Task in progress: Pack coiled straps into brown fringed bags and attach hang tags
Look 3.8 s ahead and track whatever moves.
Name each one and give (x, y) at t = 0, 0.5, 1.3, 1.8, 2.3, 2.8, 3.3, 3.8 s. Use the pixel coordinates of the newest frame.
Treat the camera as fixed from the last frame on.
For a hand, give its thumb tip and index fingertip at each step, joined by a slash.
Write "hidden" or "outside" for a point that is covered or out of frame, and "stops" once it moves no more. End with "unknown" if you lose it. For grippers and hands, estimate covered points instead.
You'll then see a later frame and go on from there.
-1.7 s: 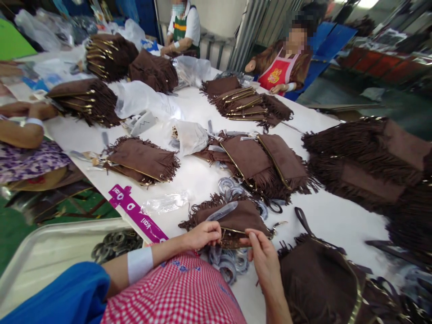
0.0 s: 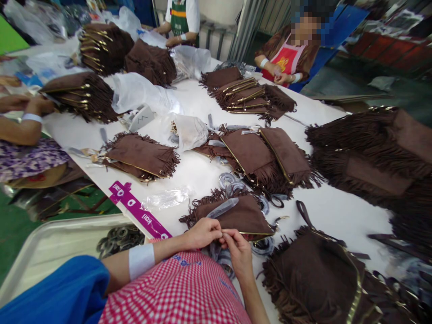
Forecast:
brown fringed bag: (232, 215) (231, 215) (233, 217) (241, 211) (237, 215) (232, 219) (224, 214) (226, 212)
coiled strap in gray wrap: (227, 266) (227, 266) (225, 262) (241, 268) hidden hidden hidden hidden
left hand: (219, 235)/(220, 238) (220, 236)/(220, 237) (218, 234)/(220, 233) (217, 218)/(219, 222) (225, 238)/(227, 244) (208, 224)/(211, 224) (195, 215)/(200, 213) (205, 206)/(210, 203)
right hand: (224, 234)/(221, 233) (224, 233)/(223, 234) (222, 261)/(218, 252) (250, 250)/(247, 251) (249, 221)/(244, 215) (236, 235)/(233, 230) (256, 237)/(249, 229) (246, 245)/(251, 256)

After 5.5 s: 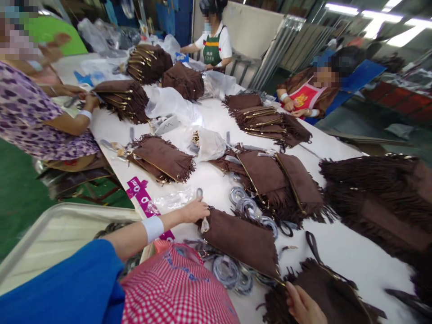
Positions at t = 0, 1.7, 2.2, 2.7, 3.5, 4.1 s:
brown fringed bag: (240, 240) (248, 228) stops
tan hang tag: hidden hidden (192, 149) (235, 206) hidden hidden
left hand: (204, 217)/(205, 220) (202, 156)/(200, 154) (192, 144)/(192, 148) (227, 199)/(226, 203) (227, 259)/(227, 261) (205, 221)/(206, 222)

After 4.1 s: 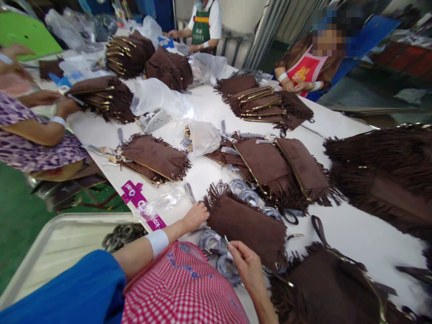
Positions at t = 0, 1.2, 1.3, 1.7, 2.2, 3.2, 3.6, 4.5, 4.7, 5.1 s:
brown fringed bag: (246, 229) (246, 229) (246, 229) (246, 229) (246, 229) (245, 215) (244, 217) stops
tan hang tag: hidden (221, 248) (220, 246) (223, 234) (223, 234) hidden hidden hidden hidden hidden
small clear plastic bag: (163, 202) (126, 220) (126, 216) (185, 236) (210, 250) stops
left hand: (206, 218)/(206, 219) (153, 213)/(156, 206) (152, 208)/(157, 206) (179, 226)/(184, 228) (205, 226)/(213, 220) (209, 220)/(205, 217) (210, 220)/(207, 219) (207, 222)/(210, 216) (207, 222)/(209, 216) (208, 217)/(207, 211)
right hand: (229, 245)/(226, 250) (218, 228)/(217, 232) (220, 227)/(218, 230) (226, 213)/(224, 215) (227, 215)/(224, 218) (219, 216)/(219, 221) (216, 217)/(216, 221) (213, 224)/(213, 228) (213, 224)/(213, 229) (213, 224)/(210, 221)

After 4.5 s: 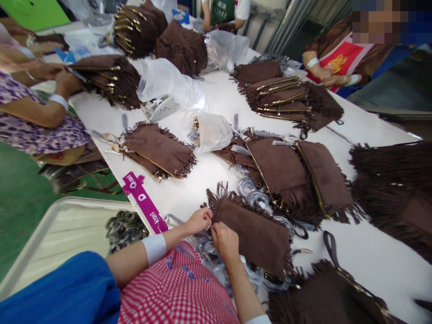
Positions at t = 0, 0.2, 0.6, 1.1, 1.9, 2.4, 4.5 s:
brown fringed bag: (251, 234) (251, 234) (252, 234) (252, 233) (255, 232) (254, 233) (161, 153)
left hand: (208, 225)/(211, 219) (208, 225)/(211, 219) (209, 219)/(209, 213) (212, 213)/(215, 209) (210, 217)/(209, 218) (209, 218)/(211, 216) (150, 141)/(148, 146)
right hand: (214, 228)/(214, 232) (214, 228)/(213, 233) (214, 228)/(211, 224) (215, 217)/(212, 221) (217, 226)/(214, 220) (224, 229)/(221, 223) unknown

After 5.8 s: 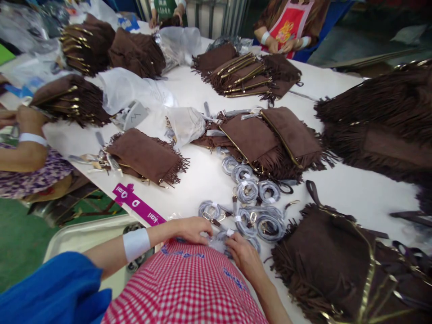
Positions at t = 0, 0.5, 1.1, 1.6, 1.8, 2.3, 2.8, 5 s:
brown fringed bag: (248, 138) (248, 138) (248, 138) (248, 138) (248, 138) (248, 138) (248, 138) (257, 171)
coiled strap in gray wrap: (219, 241) (225, 243) (230, 243) (227, 243) (229, 248) (229, 248) (229, 248) hidden
coiled strap in gray wrap: (210, 213) (210, 213) (210, 213) (210, 213) (213, 213) (217, 234) (219, 234) (208, 214)
left hand: (208, 242)/(213, 237) (211, 247)/(217, 250) (231, 234)/(236, 233) (233, 245)/(232, 250) (210, 216)/(211, 218) (220, 217)/(220, 220) (224, 217)/(220, 218) (235, 190)/(235, 179)
right hand: (231, 244)/(225, 246) (237, 242)/(231, 246) (241, 245)/(240, 251) (236, 225)/(231, 225) (239, 230)/(239, 229) (238, 235)/(235, 235) (236, 233)/(235, 237) (244, 209)/(242, 217)

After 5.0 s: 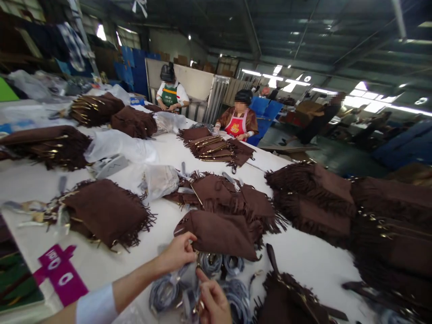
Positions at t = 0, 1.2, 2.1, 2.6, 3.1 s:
brown fringed bag: (219, 234) (207, 279) (202, 282) (204, 273) (200, 270)
left hand: (196, 257)/(199, 242) (176, 284)/(194, 282) (176, 286)/(174, 292) (176, 252)/(175, 252) (172, 247)/(170, 249)
right hand: (199, 283)/(199, 296) (177, 319)/(174, 320) (189, 315)/(191, 321) outside outside

